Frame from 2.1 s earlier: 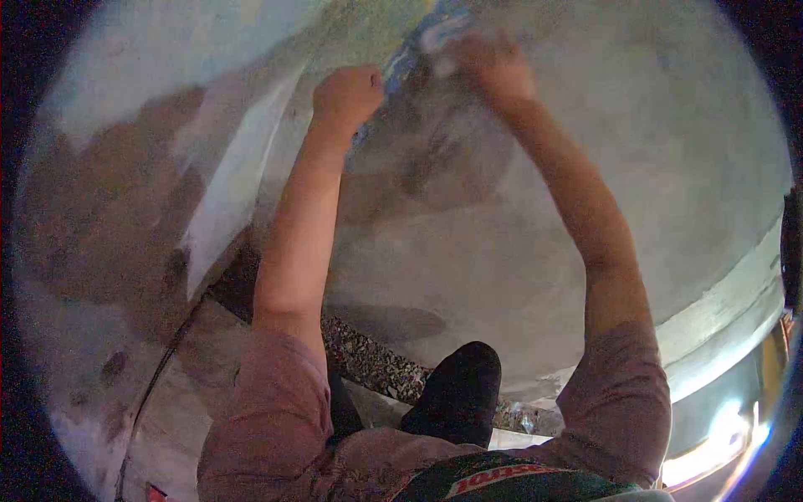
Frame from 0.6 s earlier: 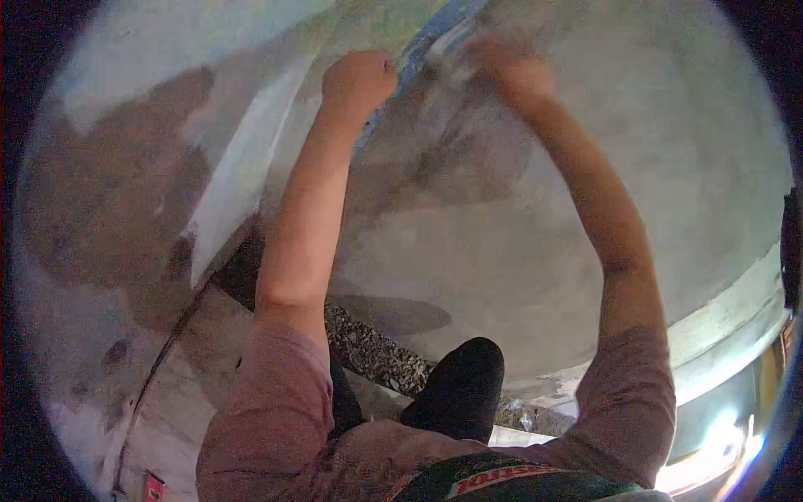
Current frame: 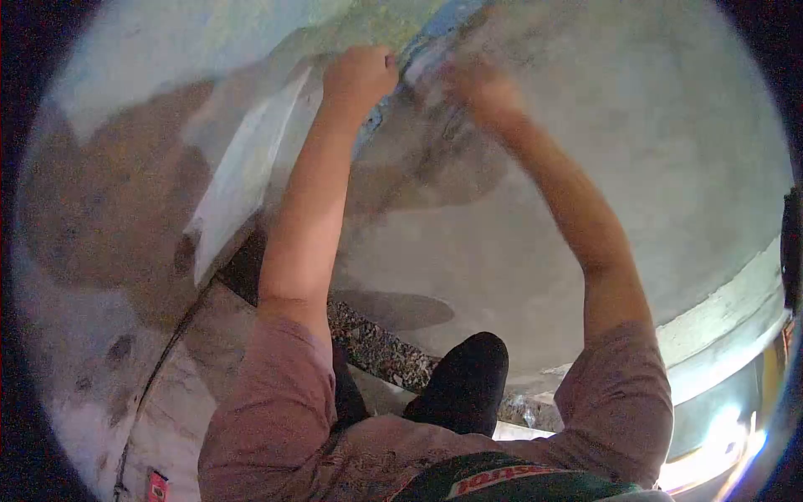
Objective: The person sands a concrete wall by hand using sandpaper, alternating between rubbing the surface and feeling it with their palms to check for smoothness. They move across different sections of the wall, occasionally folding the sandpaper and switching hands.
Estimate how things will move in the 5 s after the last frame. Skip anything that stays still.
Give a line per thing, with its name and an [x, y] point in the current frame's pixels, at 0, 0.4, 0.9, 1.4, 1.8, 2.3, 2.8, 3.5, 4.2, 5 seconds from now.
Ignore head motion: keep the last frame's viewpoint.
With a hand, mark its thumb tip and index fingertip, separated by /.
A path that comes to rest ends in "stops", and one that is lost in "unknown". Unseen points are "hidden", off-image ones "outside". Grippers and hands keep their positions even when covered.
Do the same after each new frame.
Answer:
folded white sandpaper with blue print: [433, 68] [486, 26] [461, 46] [490, 43] [460, 71] [440, 127] [401, 327] [476, 339] [597, 304] [584, 233]
left hand: [390, 61]/[384, 60] [389, 67]/[389, 67] [387, 61]/[382, 55] [388, 61]/[386, 58] [401, 66]/[400, 62] [409, 68]/[408, 58] [462, 75]/[463, 64] [546, 190]/[564, 155] [551, 220]/[573, 192] [554, 220]/[578, 215]
right hand: [478, 84]/[460, 64] [505, 59]/[494, 37] [480, 79]/[467, 54] [493, 77]/[480, 58] [484, 104]/[462, 84] [466, 143]/[447, 127] [422, 332]/[408, 326] [491, 350]/[480, 342] [587, 319]/[596, 309] [572, 243]/[579, 232]

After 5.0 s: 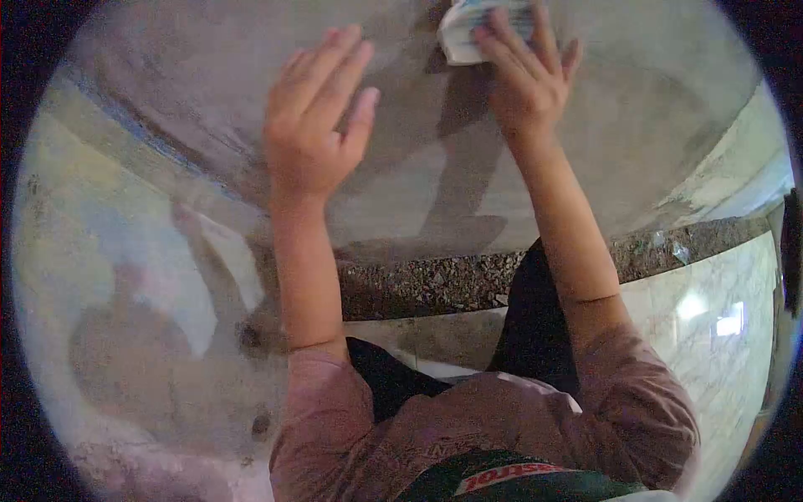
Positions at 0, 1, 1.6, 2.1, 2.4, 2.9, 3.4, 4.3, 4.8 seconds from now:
folded white sandpaper with blue print: [481, 28] [407, 67] [392, 22] [378, 12] [393, 10] [411, 13] [407, 14] [440, 85] [446, 84]
left hand: [369, 92]/[376, 47] [404, 88]/[429, 66] [391, 62]/[425, 42] [375, 54]/[416, 34] [392, 70]/[431, 50] [401, 51]/[432, 27] [389, 49]/[427, 28] [406, 80]/[440, 68] [408, 75]/[441, 52]
right hand: [483, 60]/[472, 36] [466, 259]/[451, 244] [480, 273]/[471, 264] [483, 278]/[475, 268] [475, 277]/[467, 266] [463, 273]/[460, 264] [484, 277]/[480, 270] [478, 277]/[477, 266] [475, 279]/[471, 267]

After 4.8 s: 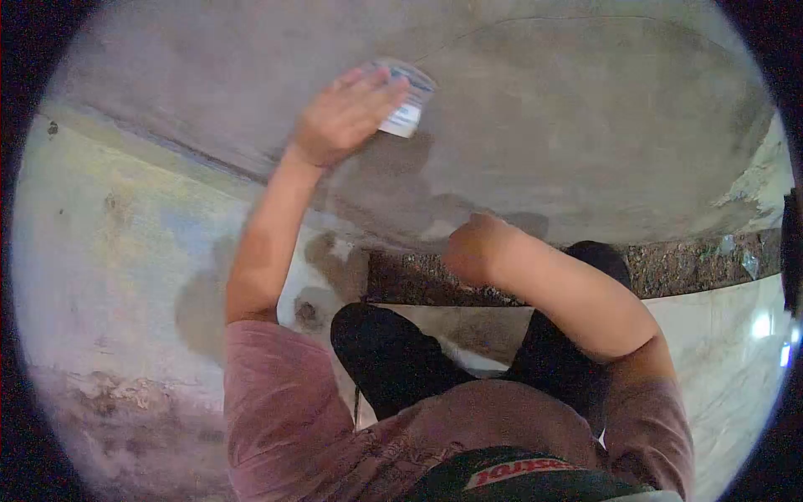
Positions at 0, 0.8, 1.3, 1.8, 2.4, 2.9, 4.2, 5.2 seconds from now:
folded white sandpaper with blue print: [399, 97] [399, 68] [426, 89] [423, 95] [472, 88] [427, 87] [429, 94] [376, 113]
left hand: [363, 98]/[382, 70] [382, 81]/[409, 59] [391, 89]/[424, 70] [395, 127]/[421, 105] [339, 134]/[332, 104] [266, 130]/[264, 127] [217, 170]/[223, 181] [268, 134]/[269, 137]
right hand: [466, 278]/[466, 266] [474, 272]/[473, 264] [461, 264]/[458, 253] [433, 203]/[406, 156] [493, 112]/[463, 100] [451, 104]/[419, 96] [457, 91]/[432, 83] [405, 111]/[382, 121]

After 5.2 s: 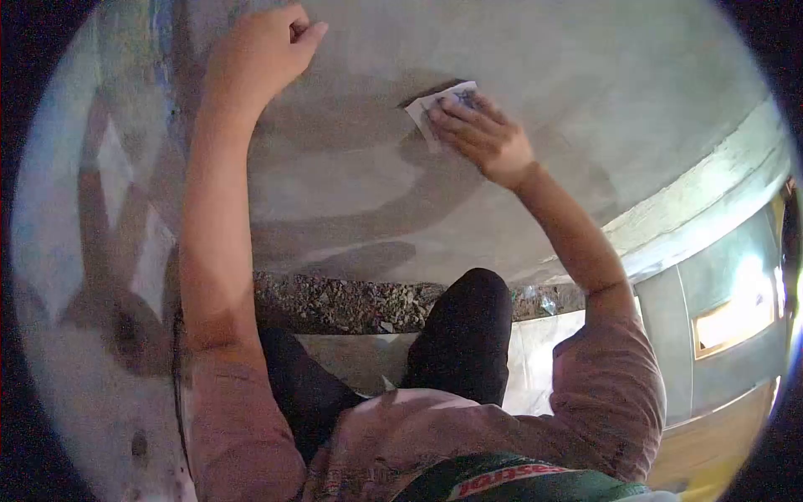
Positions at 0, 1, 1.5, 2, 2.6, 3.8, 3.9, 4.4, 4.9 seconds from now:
folded white sandpaper with blue print: [442, 110] [458, 88] [468, 97] [380, 290] [426, 249] [479, 173] [481, 135] [466, 116] [498, 140]
left hand: [325, 28]/[299, 31] [323, 40]/[294, 40] [326, 37]/[298, 36] [437, 108]/[469, 67] [470, 157]/[499, 129] [450, 187]/[477, 156] [455, 156]/[489, 127] [455, 113]/[487, 106] [484, 127]/[518, 116]
right hand: [472, 129]/[447, 121] [473, 117]/[449, 106] [473, 133]/[452, 110] [404, 299]/[388, 304] [451, 265]/[431, 269] [479, 204]/[482, 185] [509, 209]/[521, 188] [440, 329]/[421, 322] [427, 300]/[409, 284]

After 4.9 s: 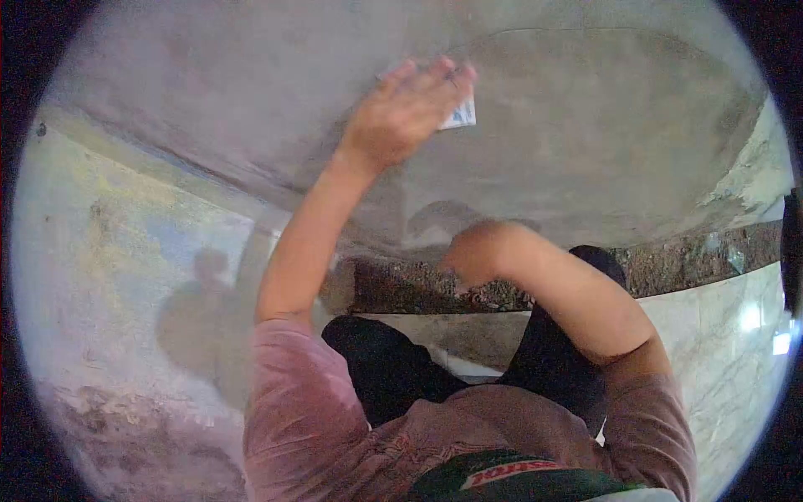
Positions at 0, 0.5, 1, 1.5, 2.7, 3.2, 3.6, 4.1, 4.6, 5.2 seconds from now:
folded white sandpaper with blue print: [445, 100] [456, 99] [428, 69] [434, 78] [502, 186] [489, 174] [504, 183] [469, 100] [486, 50] [510, 54]
left hand: [422, 97]/[441, 58] [431, 105]/[446, 69] [426, 101]/[452, 71] [424, 99]/[449, 68] [472, 193]/[480, 180] [449, 178]/[453, 160] [436, 152]/[446, 118] [347, 83]/[336, 63] [365, 63]/[353, 62] [353, 58]/[343, 74]
right hand: [470, 294]/[462, 277] [487, 254]/[471, 234] [478, 270]/[469, 251] [478, 273]/[470, 253] [503, 195]/[498, 150] [497, 181]/[487, 165] [523, 199]/[496, 185] [518, 99]/[477, 83] [518, 70]/[489, 56] [541, 62]/[520, 45]

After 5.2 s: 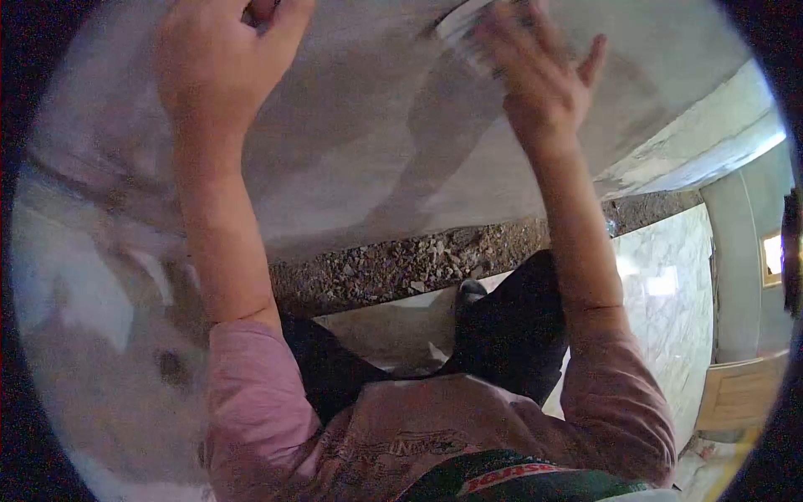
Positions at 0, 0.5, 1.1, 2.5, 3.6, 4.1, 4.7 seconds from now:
folded white sandpaper with blue print: [477, 31] [488, 43] [489, 39] [481, 29] [447, 128] [485, 74] [439, 2]
left hand: outside outside outside outside [439, 160]/[485, 86] [422, 70]/[495, 27] [426, 48]/[475, 16]
right hand: [509, 49]/[494, 26] [516, 54]/[507, 31] [506, 68]/[491, 49] [490, 81]/[472, 51] [484, 162]/[460, 143] [514, 150]/[519, 109] [451, 241]/[433, 231]

